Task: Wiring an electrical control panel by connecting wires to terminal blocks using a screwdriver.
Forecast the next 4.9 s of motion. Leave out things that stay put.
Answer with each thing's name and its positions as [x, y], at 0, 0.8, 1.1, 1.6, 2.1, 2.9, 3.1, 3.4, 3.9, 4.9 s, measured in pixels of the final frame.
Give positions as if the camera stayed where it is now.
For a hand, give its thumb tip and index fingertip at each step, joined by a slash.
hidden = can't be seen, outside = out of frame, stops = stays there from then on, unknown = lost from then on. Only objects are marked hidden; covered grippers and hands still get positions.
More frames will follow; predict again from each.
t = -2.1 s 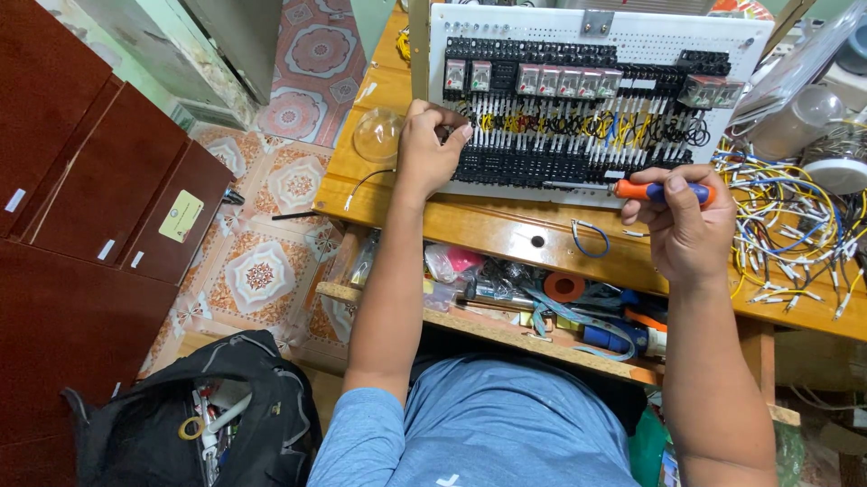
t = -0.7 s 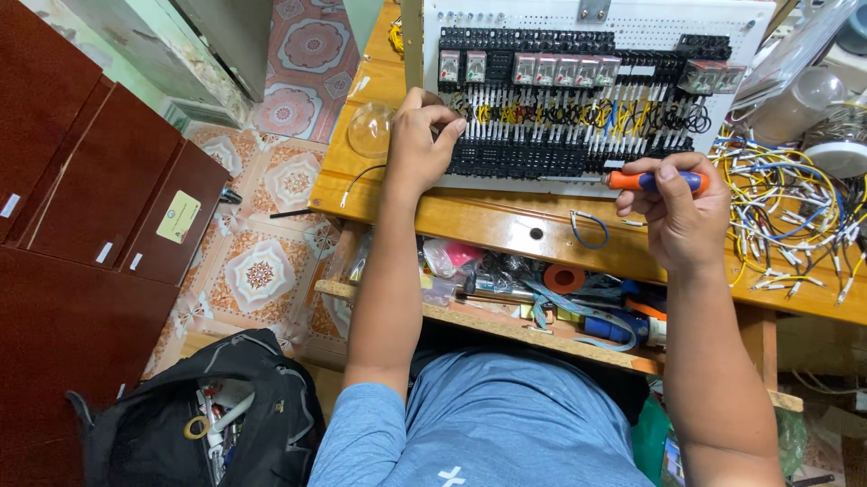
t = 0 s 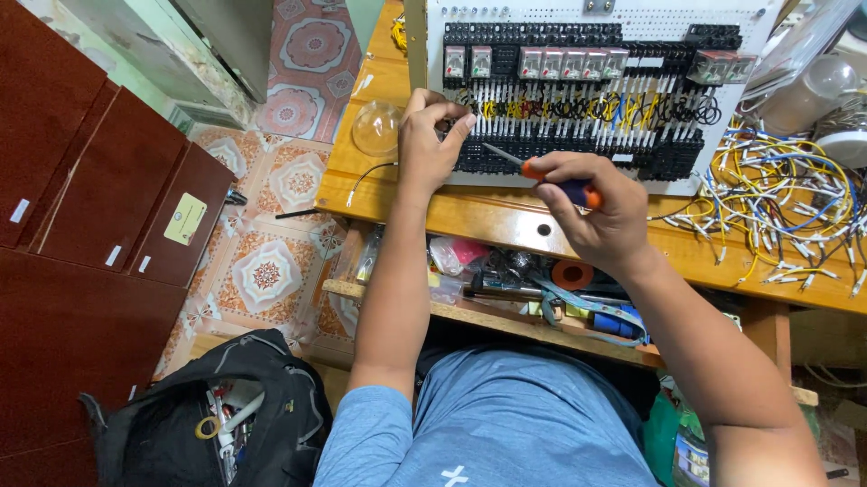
orange and blue screwdriver: [542, 173] hidden hidden hidden hidden hidden hidden hidden hidden [645, 160]
right hand: [542, 187]/[548, 180] [468, 193]/[460, 184] [461, 181]/[438, 162] [471, 182]/[452, 151] [468, 186]/[447, 158] [475, 185]/[465, 156] [468, 182]/[450, 157] [479, 183]/[468, 166] [467, 182]/[455, 162] [689, 132]/[689, 138]

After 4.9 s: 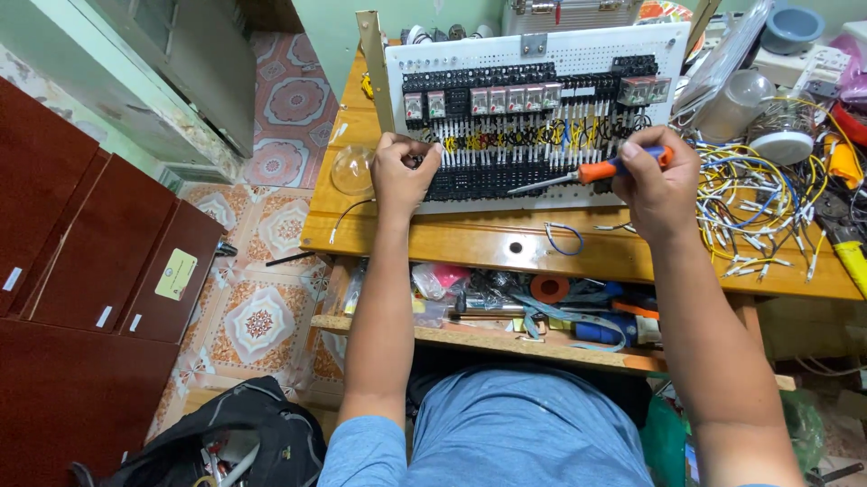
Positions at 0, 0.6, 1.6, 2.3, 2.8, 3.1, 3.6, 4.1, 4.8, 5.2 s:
orange and blue screwdriver: [593, 172] [631, 176] [616, 157] [613, 160] [613, 163] [750, 162] [674, 246] [616, 196] [596, 223] [606, 213]
short blue jumper wire: [564, 239] [564, 239] [564, 239] [564, 239] [564, 239] [564, 239] [564, 239] [562, 238] [554, 210] [558, 197]
left hand: [438, 148]/[431, 149] [433, 144]/[427, 153] [440, 148]/[435, 149] [441, 155]/[436, 151] [440, 154]/[435, 150] [438, 141]/[427, 152] [476, 155]/[472, 160] [556, 243]/[559, 224] [554, 224]/[551, 205] [560, 224]/[557, 201]
right hand: [625, 144]/[628, 149] [668, 146]/[657, 162] [666, 143]/[648, 150] [661, 144]/[644, 149] [658, 147]/[648, 150] [827, 130]/[795, 136] [649, 249]/[658, 231] [591, 209]/[592, 200] [569, 226]/[570, 220] [578, 209]/[576, 200]

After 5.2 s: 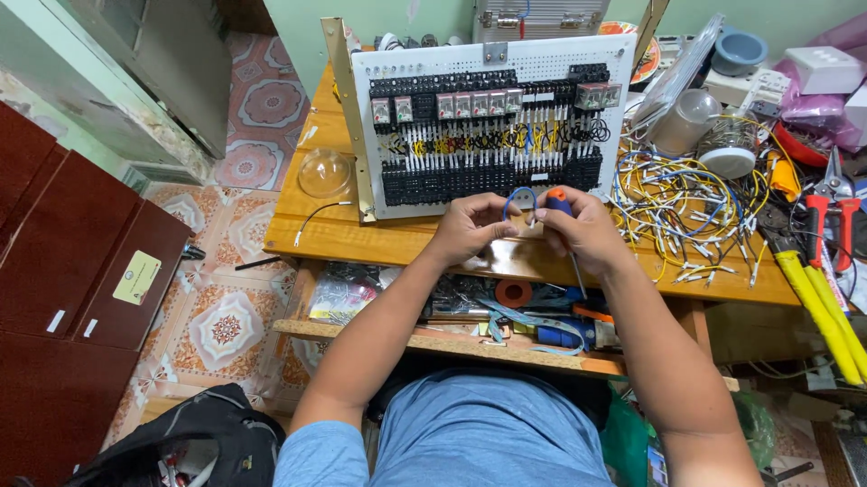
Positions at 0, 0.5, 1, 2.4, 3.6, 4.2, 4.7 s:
left hand: [521, 230]/[518, 208] [518, 229]/[526, 210] [514, 218]/[518, 207] [516, 217]/[526, 209] [515, 219]/[516, 208] [518, 221]/[517, 220] [511, 212]/[511, 210]
right hand: [537, 216]/[536, 208] [525, 230]/[528, 230] [533, 209]/[527, 215] [537, 203]/[544, 215] [532, 213]/[536, 211] [531, 215]/[534, 212] [535, 205]/[538, 207]

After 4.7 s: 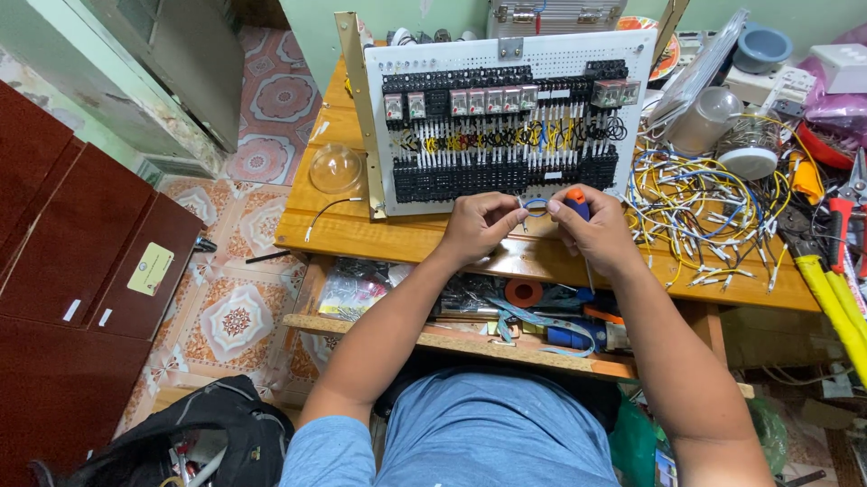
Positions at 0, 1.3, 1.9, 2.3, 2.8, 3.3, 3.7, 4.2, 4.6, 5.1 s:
orange and blue screwdriver: [580, 218] [573, 223] [571, 225] [569, 223] stops
short blue jumper wire: [534, 207] [406, 143] [408, 142] [408, 141] [409, 138] [410, 139] [413, 140] [412, 136] [405, 130] [408, 140]
left hand: [523, 211]/[524, 210] [394, 148]/[394, 151] [400, 147]/[401, 147] [405, 142]/[403, 141] [403, 143]/[404, 134] [402, 139]/[407, 132] [411, 139]/[406, 135] [408, 139]/[407, 132] [389, 130]/[389, 124] [393, 140]/[394, 135]
right hand: [548, 205]/[551, 207] [542, 214]/[546, 213] [537, 213]/[541, 211] [536, 215]/[540, 217] [535, 217]/[538, 211] [534, 219]/[535, 213] [530, 220]/[533, 216] stops

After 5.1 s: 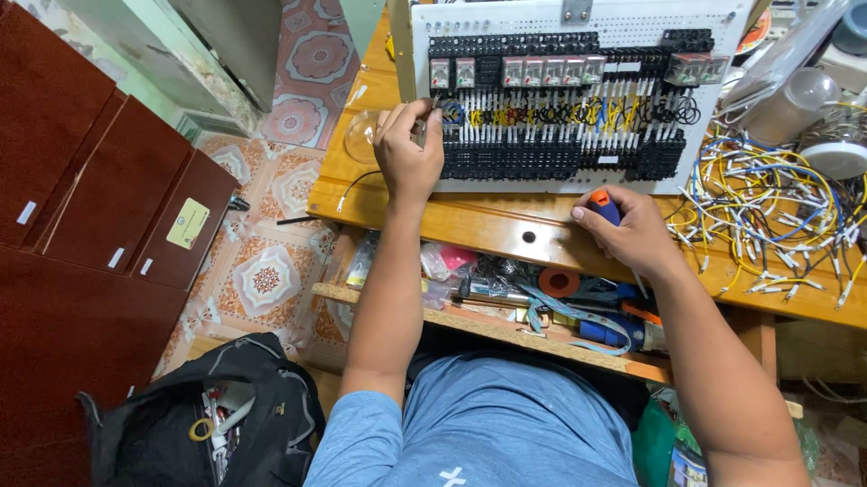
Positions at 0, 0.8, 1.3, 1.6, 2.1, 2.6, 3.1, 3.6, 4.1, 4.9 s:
orange and blue screwdriver: [611, 216] [603, 218] [602, 219] [602, 218] [600, 218] [596, 221] stops
left hand: [435, 112]/[436, 106] [453, 117]/[449, 108] [457, 115]/[452, 111] [458, 117]/[458, 114] [456, 118]/[450, 112] [457, 114]/[452, 112] [455, 118]/[454, 115] [447, 119]/[454, 108] [450, 120]/[454, 112] [443, 117]/[452, 116]

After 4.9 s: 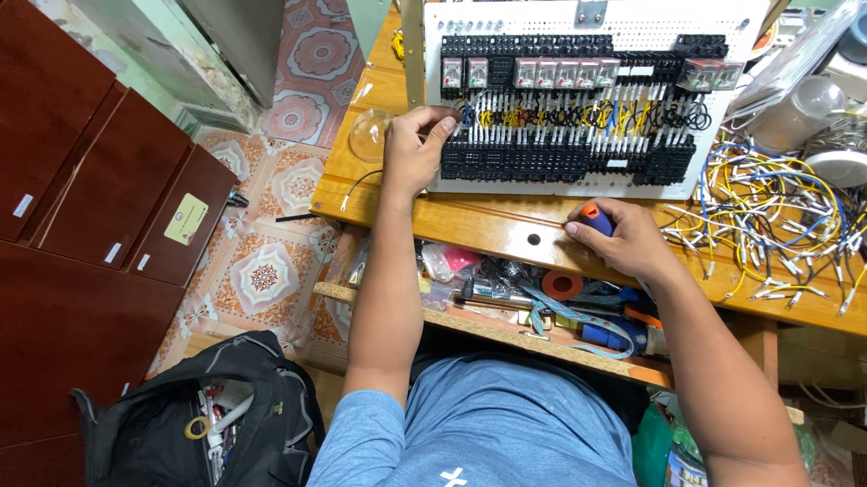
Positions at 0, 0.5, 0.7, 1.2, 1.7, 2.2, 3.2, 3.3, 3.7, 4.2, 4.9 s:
orange and blue screwdriver: [601, 226] [601, 225] [599, 226] [600, 226] [597, 225] [598, 227] [606, 222] [605, 221] [537, 195] [492, 170] hidden
left hand: [452, 118]/[461, 116] [460, 128]/[462, 112] [463, 126]/[460, 108] [463, 120]/[455, 109] [463, 122]/[452, 110] [463, 126]/[461, 112] stops
right hand: [570, 225]/[572, 217] [569, 227]/[571, 219] [567, 230]/[569, 226] [571, 227]/[571, 217] [568, 228]/[570, 219] [568, 229]/[569, 218] [572, 223]/[569, 214] [570, 224]/[568, 215] [540, 210]/[546, 186] [487, 194]/[487, 172] [456, 195]/[457, 186]

